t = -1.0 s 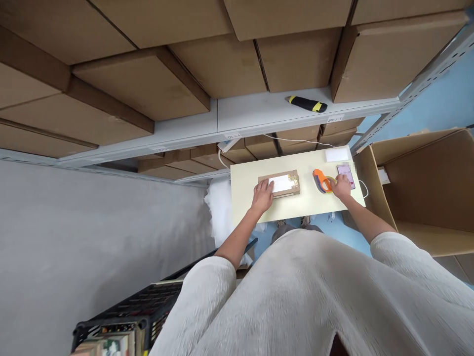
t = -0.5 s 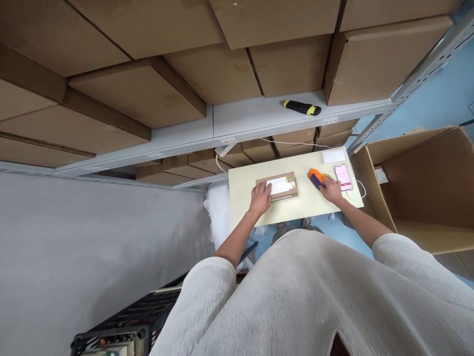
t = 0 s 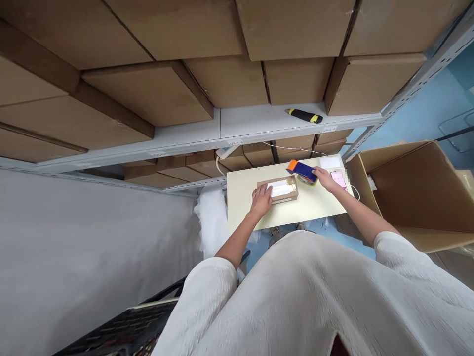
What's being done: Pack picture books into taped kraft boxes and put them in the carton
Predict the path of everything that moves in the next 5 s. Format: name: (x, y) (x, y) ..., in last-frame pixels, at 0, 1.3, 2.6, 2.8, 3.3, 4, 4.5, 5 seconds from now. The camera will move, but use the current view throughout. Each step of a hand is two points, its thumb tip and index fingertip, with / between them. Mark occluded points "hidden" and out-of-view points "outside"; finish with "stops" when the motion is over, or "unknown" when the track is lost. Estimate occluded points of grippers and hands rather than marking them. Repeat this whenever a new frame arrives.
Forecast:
orange and blue tape dispenser: (302, 172) (290, 182) (288, 181) (288, 182) (286, 182) (286, 186) (290, 186) (324, 180)
left hand: (269, 198)/(272, 187) (268, 188)/(271, 185) (247, 193)/(238, 191) (249, 194)/(242, 192) (262, 193)/(256, 189) (274, 198)/(271, 181) stops
right hand: (311, 171)/(309, 173) (296, 193)/(293, 181) (300, 188)/(297, 181) (300, 188)/(296, 181) (300, 187)/(295, 181) (297, 192)/(295, 183) (304, 192)/(299, 183) (336, 186)/(331, 179)

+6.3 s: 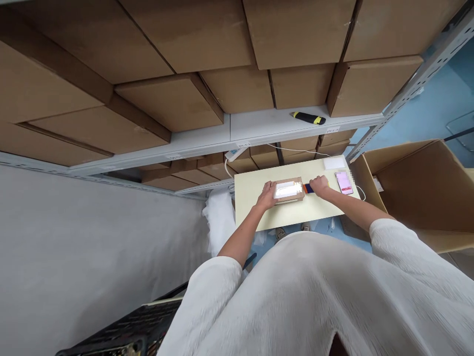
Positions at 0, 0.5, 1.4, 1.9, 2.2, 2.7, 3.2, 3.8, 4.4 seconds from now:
orange and blue tape dispenser: (310, 188) (317, 189) (325, 186) (323, 185) (328, 183) stops
left hand: (280, 200)/(277, 183) (279, 201)/(277, 184) (278, 201)/(276, 185) (279, 200)/(277, 185) (282, 200)/(281, 187) (284, 206)/(284, 188) (275, 205)/(272, 188) (292, 196)/(294, 183) (322, 182)/(323, 176)
right hand: (312, 196)/(311, 187) (317, 194)/(322, 188) (330, 191)/(328, 187) (322, 186)/(322, 182) (300, 193)/(296, 186) (291, 203)/(286, 188) (300, 201)/(297, 184) (328, 191)/(328, 183) (344, 168)/(344, 167)

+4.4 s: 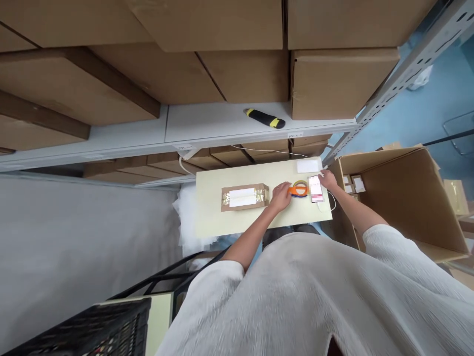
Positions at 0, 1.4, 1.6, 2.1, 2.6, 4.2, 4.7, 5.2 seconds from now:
white shipping label: (308, 166) (307, 166) (310, 165) (309, 164) (309, 165) (260, 184) (243, 197) (245, 197)
left hand: (289, 193)/(292, 184) (304, 171)/(300, 164) (307, 171)/(303, 162) (300, 170)/(302, 165) (291, 170)/(291, 164) (251, 183)/(245, 171) (232, 198)/(230, 189) (233, 201)/(232, 191)
right hand: (319, 175)/(320, 172) (312, 170)/(312, 171) (313, 169)/(314, 171) (316, 168)/(316, 169) (327, 167)/(326, 166) (270, 184)/(268, 184) (251, 197)/(252, 193) (256, 196)/(256, 185)

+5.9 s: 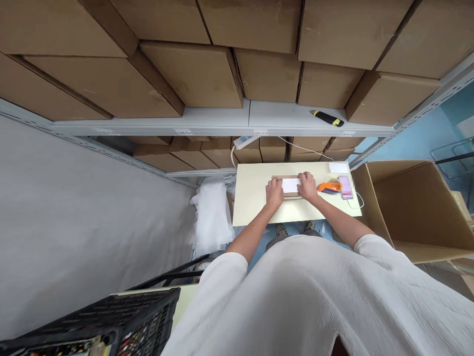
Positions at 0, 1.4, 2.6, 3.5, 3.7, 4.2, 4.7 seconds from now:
small kraft box: (290, 187) (295, 189) (407, 195) (413, 210) (403, 209) (379, 209) (371, 210)
white shipping label: (290, 185) (295, 188) (404, 194) (412, 210) (403, 209) (379, 209) (370, 210)
left hand: (281, 190)/(284, 181) (283, 201)/(292, 181) (390, 196)/(403, 181) (389, 200)/(391, 196) (384, 200)/(385, 197) (365, 203)/(366, 202) (358, 206)/(360, 206)
right hand: (299, 185)/(297, 176) (306, 202)/(305, 185) (409, 214)/(420, 206) (412, 222)/(418, 221) (402, 220)/(408, 219) (376, 215)/(382, 215) (369, 216)/(374, 215)

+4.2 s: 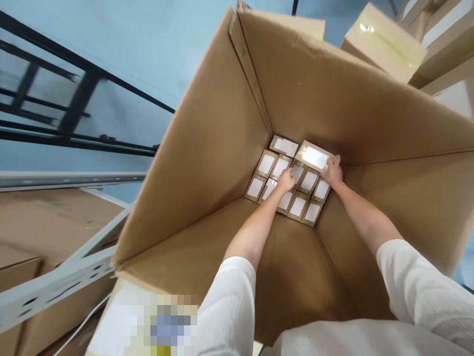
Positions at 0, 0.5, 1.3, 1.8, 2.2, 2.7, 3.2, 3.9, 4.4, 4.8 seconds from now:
left hand: (293, 179)/(294, 170) (293, 185)/(296, 177) (290, 187)/(295, 181) (289, 187)/(293, 181) (296, 180)/(299, 173) (304, 201)/(310, 190) (329, 276)/(338, 255) outside outside outside
right hand: (320, 173)/(325, 163) (316, 170)/(319, 159) (304, 170)/(313, 161) (305, 176)/(308, 168) (330, 184)/(332, 174) (357, 200)/(350, 187) (390, 261)/(382, 249) outside outside outside

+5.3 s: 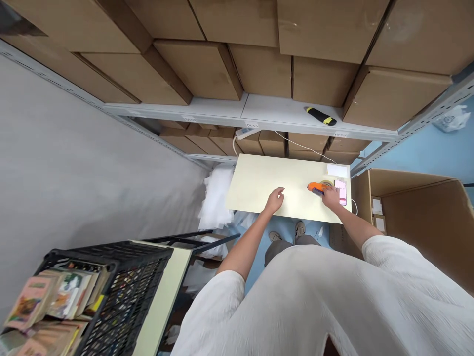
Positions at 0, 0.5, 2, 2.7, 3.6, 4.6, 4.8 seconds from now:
orange and blue tape dispenser: (319, 189) (288, 136) (283, 111) stops
pink picture book: (30, 302) (30, 302) (30, 302) (30, 302) (29, 307) (60, 276) (110, 246)
left hand: (282, 195)/(286, 189) (269, 186)/(274, 179) (206, 218)/(204, 207) (100, 326)/(94, 313) (40, 321)/(21, 317) (35, 304)/(53, 290) (92, 267)/(106, 258)
right hand: (323, 195)/(321, 191) (294, 149)/(294, 141) (208, 186)/(201, 183) (98, 291)/(95, 290) (50, 292)/(36, 300) (82, 266)/(75, 263) (131, 240)/(126, 236)

